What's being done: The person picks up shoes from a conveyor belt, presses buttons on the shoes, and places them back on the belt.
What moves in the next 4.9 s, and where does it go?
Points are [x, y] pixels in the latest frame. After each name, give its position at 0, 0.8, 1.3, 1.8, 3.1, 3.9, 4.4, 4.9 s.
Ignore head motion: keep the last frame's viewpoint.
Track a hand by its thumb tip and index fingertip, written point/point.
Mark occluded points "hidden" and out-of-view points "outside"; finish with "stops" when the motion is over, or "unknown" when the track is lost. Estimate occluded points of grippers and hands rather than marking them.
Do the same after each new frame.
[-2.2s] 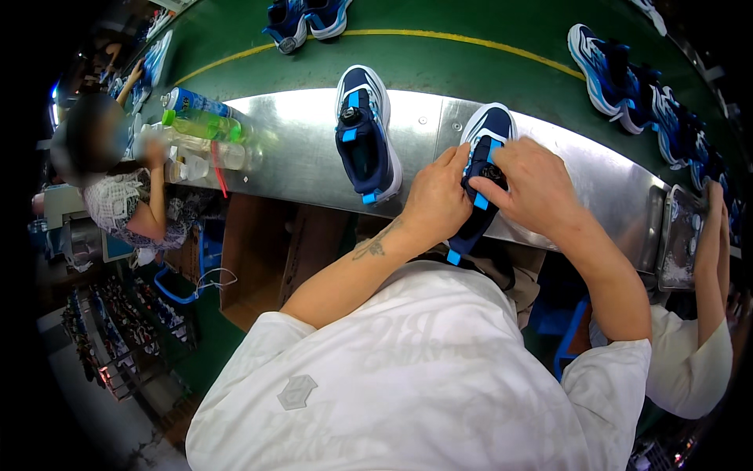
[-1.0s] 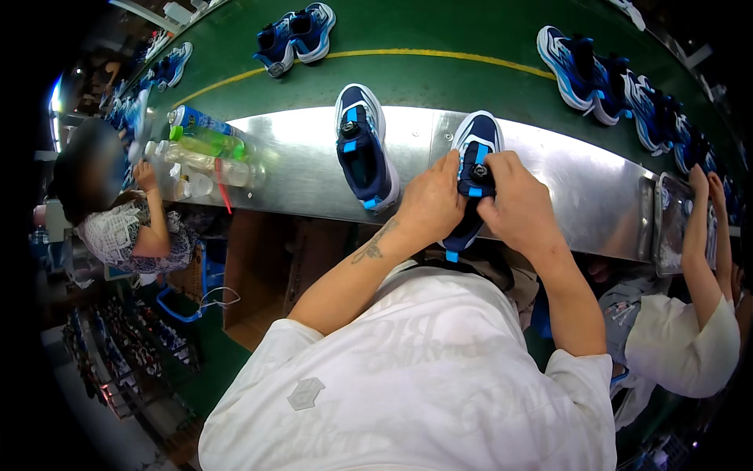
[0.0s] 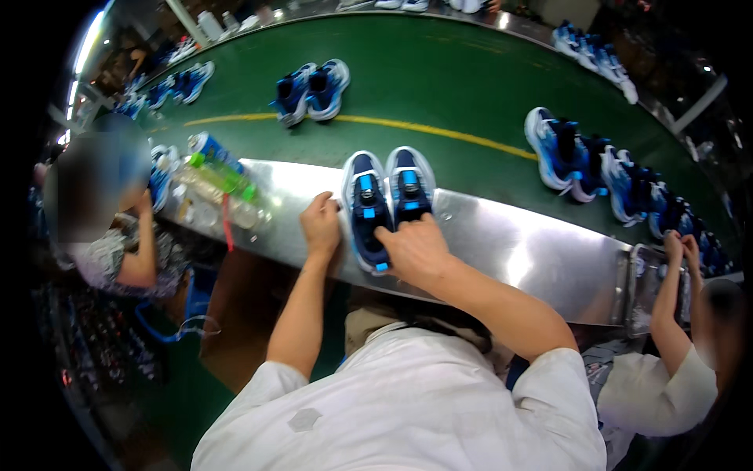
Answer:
navy and blue sneaker with white sole: [367, 212] [356, 105] [347, 105] stops
navy and blue sneaker with white sole: [411, 198] [413, 109] stops
navy and blue sneaker with white sole: [551, 147] [549, 147] [503, 222] [493, 225] [465, 259] stops
navy and blue sneaker with white sole: [586, 165] [579, 159] [545, 249] [579, 257] [570, 271] stops
left hand: [328, 200]/[332, 193] [337, 200]/[337, 194] [342, 120]/[312, 117] [418, 148]/[410, 134] [463, 265]/[486, 231] [457, 265]/[457, 233] [453, 266]/[454, 234] [451, 266]/[453, 235]
right hand: [385, 271]/[385, 241] [563, 183]/[565, 164] [523, 286]/[521, 243] [544, 273]/[554, 242] [485, 288]/[484, 258] [474, 264]/[489, 260] [469, 263]/[486, 254] [471, 265]/[482, 249]

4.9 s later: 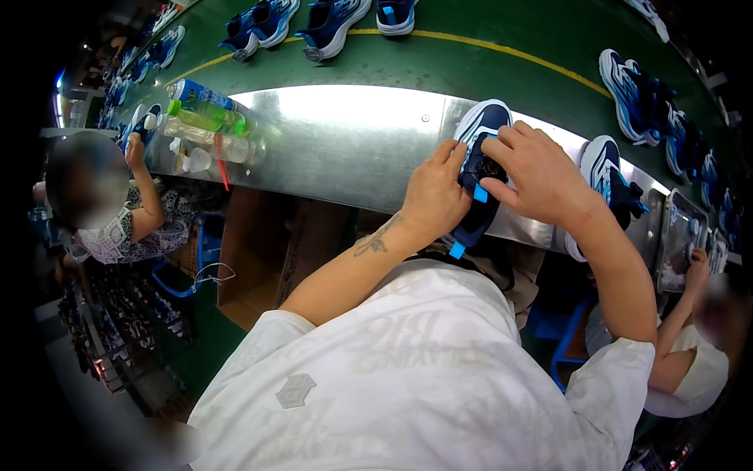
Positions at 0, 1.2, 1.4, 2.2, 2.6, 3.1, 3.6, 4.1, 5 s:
navy and blue sneaker with white sole: [479, 177] [430, 155] [374, 129] [383, 130] stops
navy and blue sneaker with white sole: [605, 194] [605, 194] [602, 206] [514, 178] [492, 172] [489, 175] [490, 179] stops
left hand: [462, 183]/[464, 147] [410, 153]/[419, 137] [351, 144]/[346, 114] [488, 174]/[502, 138] [487, 187]/[507, 180] [476, 172]/[475, 150] [471, 178]/[472, 156] [473, 179]/[474, 155] [478, 184]/[478, 154]
right hand: [483, 182]/[497, 164] [553, 177]/[565, 152] [617, 205]/[613, 178] [494, 187]/[511, 149] [504, 195]/[510, 167] [496, 173]/[503, 161] [492, 176]/[510, 166] [495, 179]/[507, 165] [488, 177]/[517, 181]

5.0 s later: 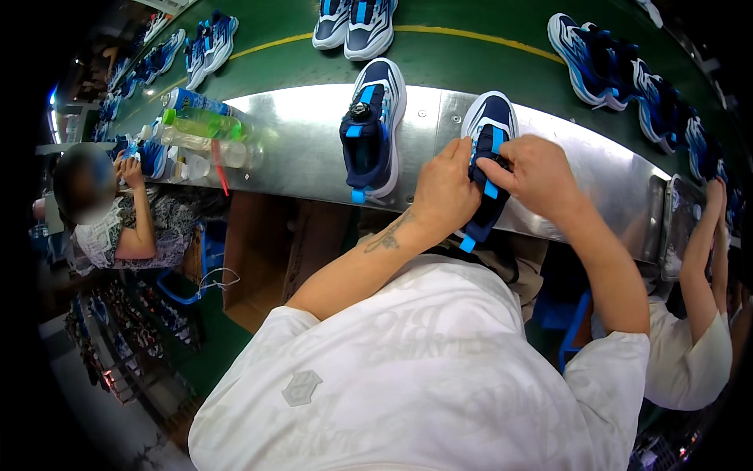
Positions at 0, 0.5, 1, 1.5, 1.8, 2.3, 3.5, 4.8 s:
navy and blue sneaker with white sole: [373, 130] [373, 130] [373, 130] [396, 86] outside stops
navy and blue sneaker with white sole: [486, 168] [490, 169] [443, 156] [445, 52] outside stops
navy and blue sneaker with white sole: [576, 59] [576, 59] [576, 59] [576, 59] [576, 59] [566, 57] [467, 172] [470, 169]
navy and blue sneaker with white sole: [609, 71] [609, 71] [609, 71] [609, 71] [609, 71] [596, 47] [561, 163] [561, 163]
left hand: [472, 176]/[471, 146] [475, 174]/[470, 156] [386, 111]/[382, 95] [379, 105]/[388, 111] [378, 118]/[379, 114] [389, 113]/[389, 110] [451, 188]/[446, 181] [453, 171]/[457, 147]
right hand: [481, 168]/[512, 170] [476, 193]/[505, 193] [460, 215]/[435, 183] [445, 125]/[450, 91] [501, 34]/[504, 11] [589, 95]/[590, 71] [483, 192]/[459, 153] [477, 171]/[489, 158]

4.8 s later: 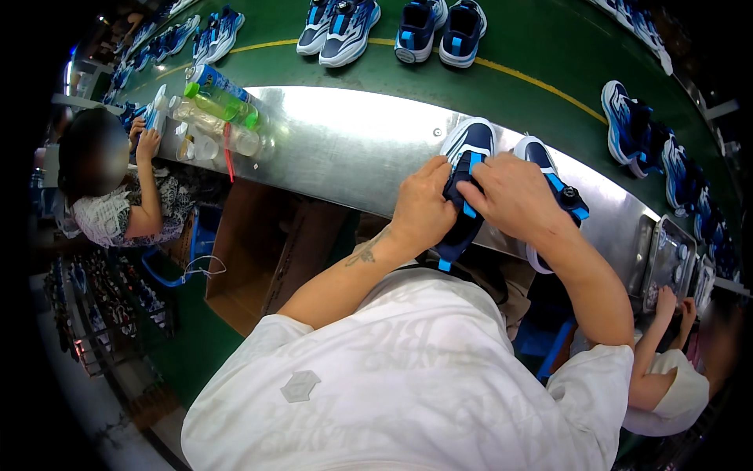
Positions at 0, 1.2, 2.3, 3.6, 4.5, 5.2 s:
navy and blue sneaker with white sole: [465, 191] [463, 191] [382, 129] stops
navy and blue sneaker with white sole: [553, 194] [553, 194] [535, 207] [485, 199] stops
left hand: [449, 191]/[455, 168] [448, 191]/[453, 172] [365, 134]/[363, 98] [482, 203]/[479, 162] [465, 200]/[475, 172] [468, 199]/[477, 174]
right hand: [471, 193]/[484, 182] [466, 192]/[479, 176] [536, 208]/[532, 181] [522, 200]/[516, 167] [492, 213]/[504, 199] [488, 200]/[505, 195]

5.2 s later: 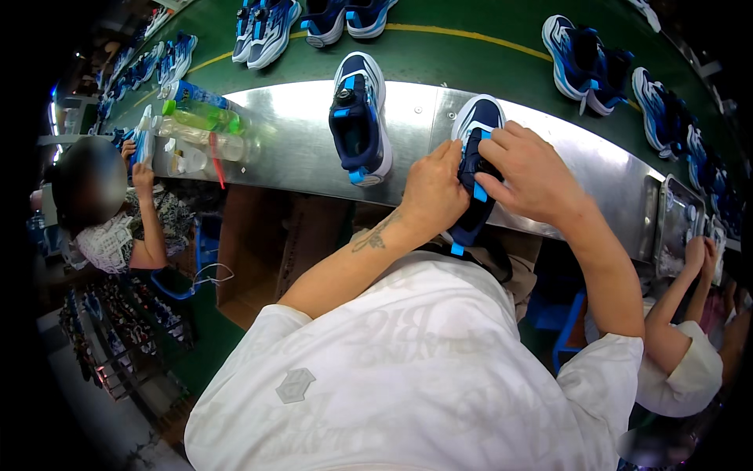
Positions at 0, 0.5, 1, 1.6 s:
navy and blue sneaker with white sole: [358, 119] [358, 119] [358, 119] [419, 40]
navy and blue sneaker with white sole: [475, 172] [476, 173] [476, 169] [471, 32]
left hand: [458, 173]/[464, 146] [462, 174]/[463, 152] [355, 125]/[341, 99] [360, 112]/[361, 104]
right hand: [478, 170]/[495, 164] [467, 167]/[499, 181] [444, 248]/[443, 198] [425, 81]/[430, 59]

